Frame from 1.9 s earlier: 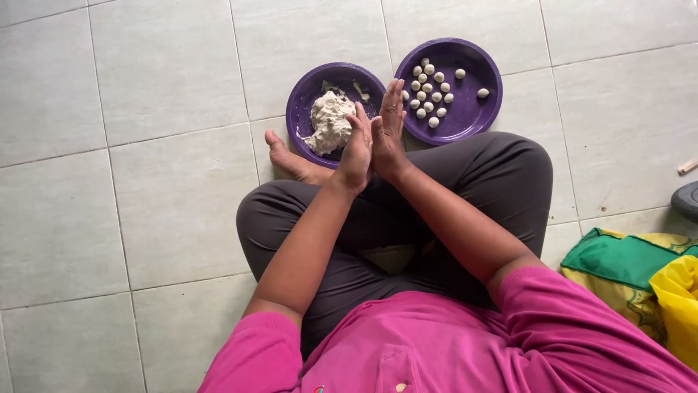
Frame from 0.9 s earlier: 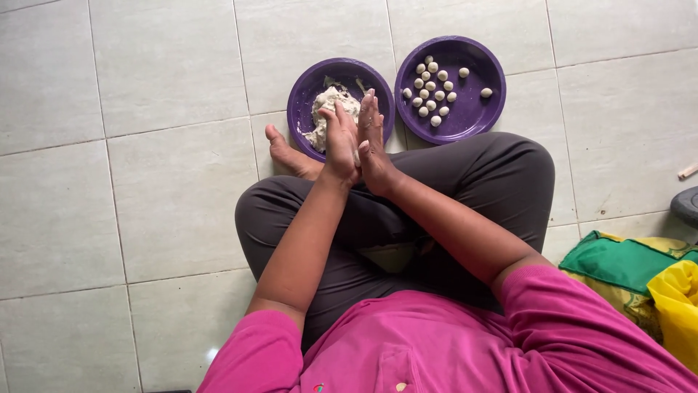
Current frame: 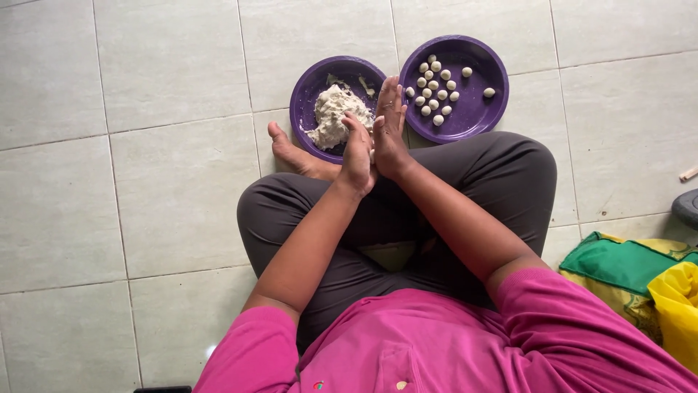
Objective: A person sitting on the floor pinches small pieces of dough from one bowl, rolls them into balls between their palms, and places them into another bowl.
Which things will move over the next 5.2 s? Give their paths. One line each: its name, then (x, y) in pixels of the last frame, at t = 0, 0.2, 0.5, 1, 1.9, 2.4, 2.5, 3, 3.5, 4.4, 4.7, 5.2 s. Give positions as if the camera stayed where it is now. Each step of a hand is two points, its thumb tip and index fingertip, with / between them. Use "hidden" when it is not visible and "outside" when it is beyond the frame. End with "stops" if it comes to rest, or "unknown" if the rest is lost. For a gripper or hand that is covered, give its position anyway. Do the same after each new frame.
small white dough ball: (372, 156) (369, 156) hidden hidden (365, 157) (379, 154) (375, 153) (386, 150) (385, 149) (384, 145) stops
left hand: (343, 117)/(345, 104) (341, 113)/(343, 101) (346, 115)/(348, 103) (355, 123)/(364, 107) (324, 111)/(332, 91) (352, 123)/(359, 97) (337, 114)/(352, 90) (357, 118)/(366, 94) (354, 117)/(360, 96) (357, 121)/(365, 99) (355, 111)/(355, 90) (353, 109)/(354, 89)
right hand: (379, 119)/(386, 78) (376, 122)/(381, 83) (381, 124)/(383, 84) (396, 112)/(400, 72) (378, 128)/(376, 91) (400, 108)/(400, 69) (392, 114)/(395, 75) (410, 99)/(412, 59) (412, 94)/(414, 54) (406, 87)/(412, 51) (404, 96)/(407, 57) (413, 99)/(404, 55)

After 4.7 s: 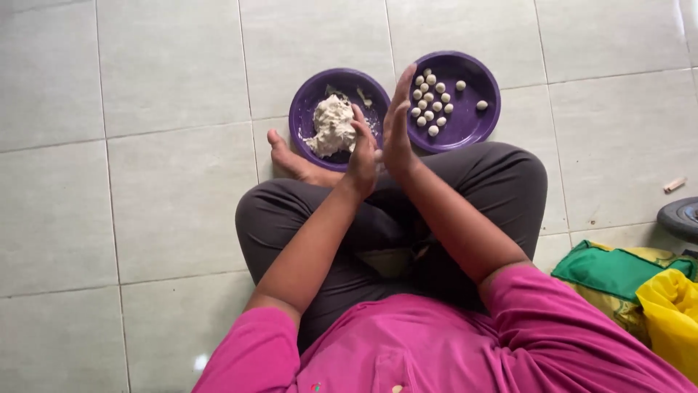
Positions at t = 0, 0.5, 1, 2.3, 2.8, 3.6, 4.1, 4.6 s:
left hand: (351, 124)/(351, 104) (350, 122)/(350, 104) (350, 123)/(348, 104) (348, 118)/(357, 101) (367, 122)/(368, 103) (349, 125)/(359, 106) (336, 119)/(354, 97) (351, 130)/(366, 108)
right hand: (398, 110)/(401, 74) (407, 113)/(397, 72) (399, 115)/(397, 80) (397, 111)/(399, 78) (393, 133)/(390, 95) (385, 123)/(387, 87) (389, 121)/(393, 85) (387, 123)/(393, 81)

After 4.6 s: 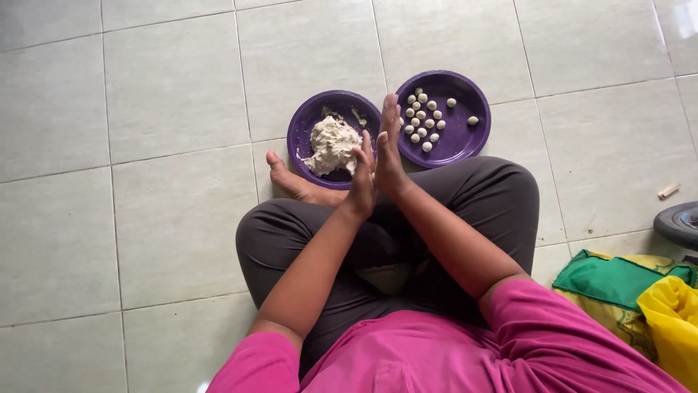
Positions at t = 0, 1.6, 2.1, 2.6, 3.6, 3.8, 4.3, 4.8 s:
small white dough ball: hidden hidden hidden hidden (370, 179) (383, 182) (419, 191) (467, 200)
left hand: (347, 147)/(361, 125) (340, 139)/(366, 120) (333, 136)/(364, 118) (339, 134)/(367, 118) (343, 135)/(377, 114) (341, 131)/(374, 115) (399, 150)/(424, 123) (451, 155)/(478, 128)
right hand: (380, 139)/(385, 99) (364, 172)/(368, 117) (357, 176)/(361, 121) (360, 190)/(361, 126) (372, 149)/(386, 105) (358, 171)/(366, 119) (447, 165)/(452, 112) (500, 208)/(511, 144)

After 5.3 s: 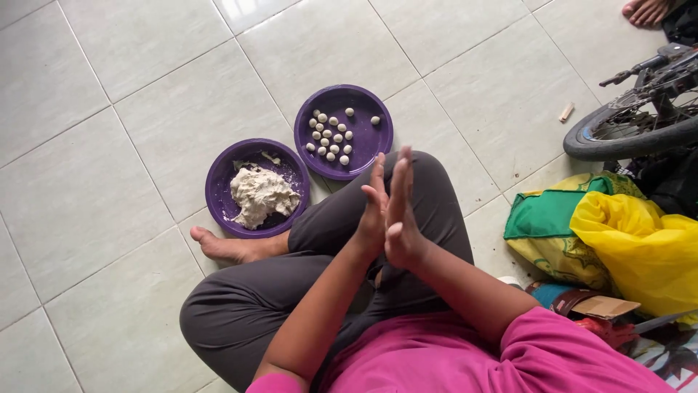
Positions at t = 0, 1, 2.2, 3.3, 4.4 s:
small white dough ball: hidden hidden hidden (304, 128) (361, 138)
left hand: (362, 190)/(385, 152) (237, 222)/(261, 183) (285, 203)/(269, 182) (260, 190)/(260, 174) (343, 129)/(351, 139)
right hand: (404, 223)/(407, 154) (275, 212)/(261, 162) (280, 174)/(279, 144) (310, 134)/(312, 123) (364, 142)/(361, 137)

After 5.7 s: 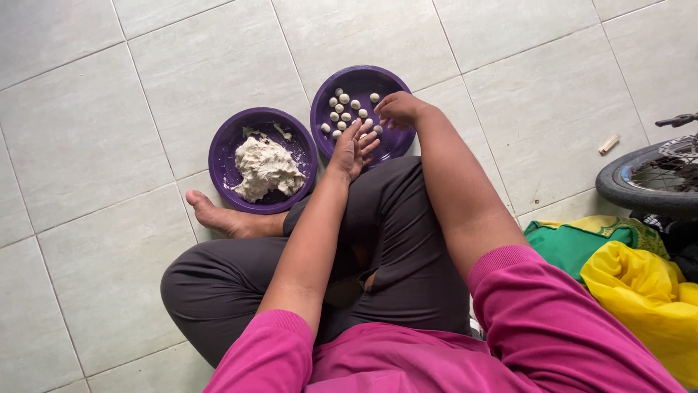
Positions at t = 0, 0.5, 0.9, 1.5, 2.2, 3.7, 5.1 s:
left hand: (360, 116)/(369, 124) (337, 131)/(340, 135) (279, 151)/(273, 156) (268, 176)/(256, 164) (279, 181)/(250, 153) (266, 164)/(255, 156) (267, 166)/(261, 160)
right hand: (382, 120)/(376, 113) (353, 103)/(350, 101) (287, 130)/(299, 143) (274, 148)/(287, 148) (284, 154)/(284, 137) (264, 165)/(253, 148) (271, 153)/(265, 148)

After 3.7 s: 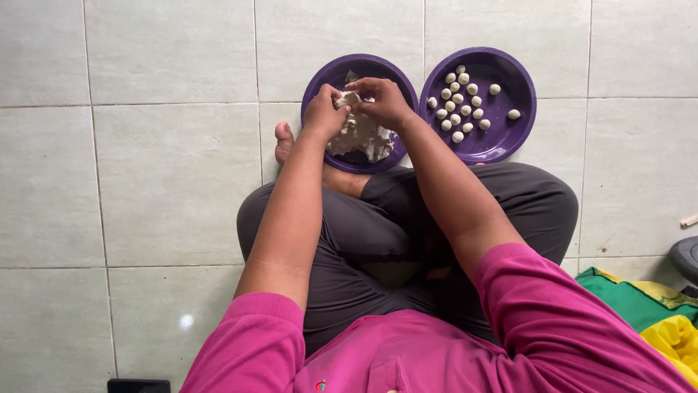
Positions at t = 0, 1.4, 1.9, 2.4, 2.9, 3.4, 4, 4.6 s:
right hand: (349, 110)/(345, 87) (358, 100)/(354, 92) (351, 104)/(351, 96) (353, 99)/(352, 97) (357, 96)/(358, 88) (366, 91)/(366, 87) (372, 104)/(365, 93) (369, 101)/(372, 100)

